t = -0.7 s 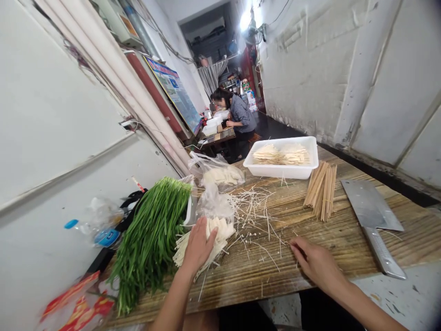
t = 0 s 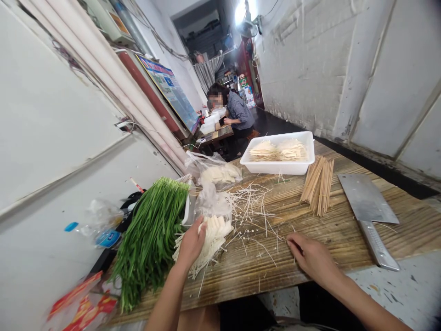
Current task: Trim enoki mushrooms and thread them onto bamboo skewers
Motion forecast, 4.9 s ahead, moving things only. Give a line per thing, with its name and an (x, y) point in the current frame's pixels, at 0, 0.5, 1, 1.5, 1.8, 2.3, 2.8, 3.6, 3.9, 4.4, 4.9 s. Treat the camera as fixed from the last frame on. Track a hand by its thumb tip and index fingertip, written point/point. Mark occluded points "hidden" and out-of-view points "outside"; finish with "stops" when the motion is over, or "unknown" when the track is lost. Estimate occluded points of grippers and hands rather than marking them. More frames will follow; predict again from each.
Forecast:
enoki mushroom bunch: (191, 241) (189, 240) (169, 233) (171, 252) (228, 267) (239, 264) stops
bamboo skewer: (283, 238) (283, 238) (283, 237) (276, 224) (261, 236) (267, 239) (278, 239) (282, 241) stops
left hand: (204, 225)/(205, 217) (205, 225)/(207, 219) (161, 223)/(163, 217) (153, 232)/(167, 222) (221, 234)/(231, 229) (233, 234)/(243, 231) (237, 244)/(242, 241) (237, 242)/(243, 241) (238, 243)/(244, 242) (241, 244)/(246, 243) (243, 247)/(248, 247)
right hand: (291, 242)/(287, 245) (291, 242)/(287, 244) (290, 241)/(287, 243) (281, 230)/(274, 225) (273, 241)/(260, 237) (281, 246)/(264, 241) (298, 244)/(280, 237) (302, 245)/(282, 239) (302, 246)/(283, 240) (303, 245)/(285, 242) (303, 248)/(286, 246)

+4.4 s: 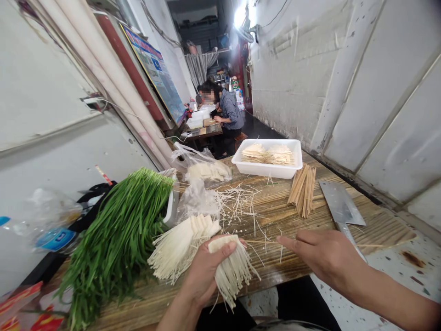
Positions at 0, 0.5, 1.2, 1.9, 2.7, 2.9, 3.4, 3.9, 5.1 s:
enoki mushroom bunch: (232, 268) (233, 268) (235, 272) (246, 275) (247, 281) stops
bamboo skewer: (279, 241) (279, 243) (279, 241) (284, 257) (282, 258) (281, 258) (281, 260) (279, 256) (279, 256)
left hand: (237, 244)/(241, 243) (239, 246)/(242, 246) (243, 251)/(244, 249) (256, 257)/(253, 252) (257, 260)/(255, 257) stops
right hand: (299, 244)/(280, 241) (298, 246)/(281, 244) (291, 242)/(278, 247) (279, 264)/(256, 258) (280, 263)/(258, 270) (279, 261)/(262, 271) (273, 261)/(268, 271) (277, 258)/(267, 271) (283, 260)/(278, 278)

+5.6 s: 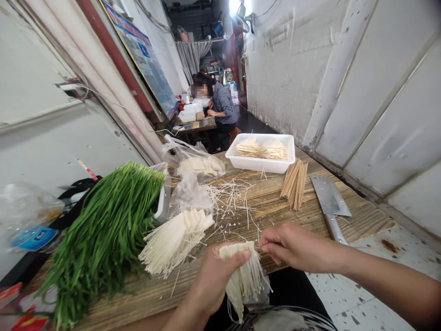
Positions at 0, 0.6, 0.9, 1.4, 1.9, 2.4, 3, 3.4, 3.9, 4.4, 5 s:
enoki mushroom bunch: (243, 273) (244, 274) (245, 274) (245, 274) (243, 269) (245, 262) (245, 265) (249, 267) (249, 261) stops
bamboo skewer: (266, 247) (261, 244) (261, 245) (260, 243) (262, 238) (263, 238) (262, 241) (260, 241) (258, 237) stops
left hand: (253, 253)/(252, 249) (250, 249)/(255, 241) (252, 250)/(257, 245) (253, 249)/(257, 242) (245, 242)/(243, 238) (248, 244)/(251, 236) (250, 247)/(251, 240) (252, 249)/(255, 240) (248, 245)/(248, 229) (244, 241)/(249, 231) (244, 241)/(250, 233)
right hand: (266, 248)/(272, 259) (261, 244)/(270, 256) (263, 246)/(271, 258) (263, 245)/(263, 250) (266, 238)/(269, 247) (268, 239)/(271, 249) (266, 242)/(270, 253) (262, 243)/(269, 255) (258, 239)/(265, 249) (259, 237)/(267, 249) (261, 237)/(270, 250)

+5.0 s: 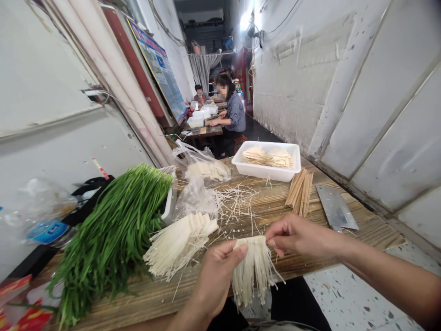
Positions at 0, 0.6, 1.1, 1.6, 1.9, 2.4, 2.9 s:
enoki mushroom bunch: (253, 267) (253, 270) (246, 263) (253, 264) (253, 263) (265, 183) (261, 212)
bamboo skewer: (265, 241) (264, 243) (266, 238) (269, 238) (267, 236) (274, 190) (270, 235)
left hand: (251, 247)/(256, 240) (255, 252)/(260, 246) (245, 244)/(251, 238) (254, 246)/(259, 237) (255, 244)/(260, 236) (233, 219)/(228, 203) (258, 250)/(257, 225)
right hand: (267, 244)/(277, 258) (266, 249)/(274, 258) (278, 238)/(273, 246) (276, 238)/(269, 247) (267, 241)/(272, 254) (275, 193)/(270, 196) (278, 243)/(273, 239)

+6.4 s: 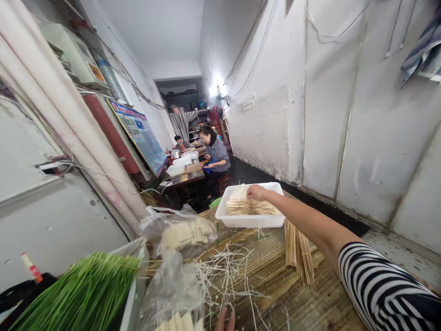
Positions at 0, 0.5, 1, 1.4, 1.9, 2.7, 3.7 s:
enoki mushroom bunch: (239, 194) (239, 193) (251, 183) (254, 233) (254, 281) (253, 281) (254, 286)
bamboo skewer: (245, 188) (243, 185) (256, 173) (258, 225) (268, 309) (267, 312) (272, 313)
right hand: (247, 199)/(247, 196) (245, 189)/(246, 185) (268, 178)/(267, 182) (270, 233)/(266, 237) (274, 314)/(278, 326) (281, 330)/(273, 322) (286, 321)/(280, 322)

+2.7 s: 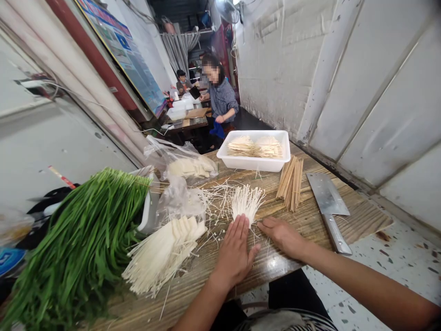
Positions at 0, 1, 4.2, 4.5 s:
bamboo skewer: hidden hidden (300, 183) (313, 166)
left hand: (256, 246)/(250, 220) (255, 243)/(242, 217) (241, 237)/(240, 237) (242, 238)/(241, 236)
right hand: (263, 233)/(257, 229) (267, 230)/(263, 230) (296, 177)/(298, 175) (298, 171)/(300, 169)

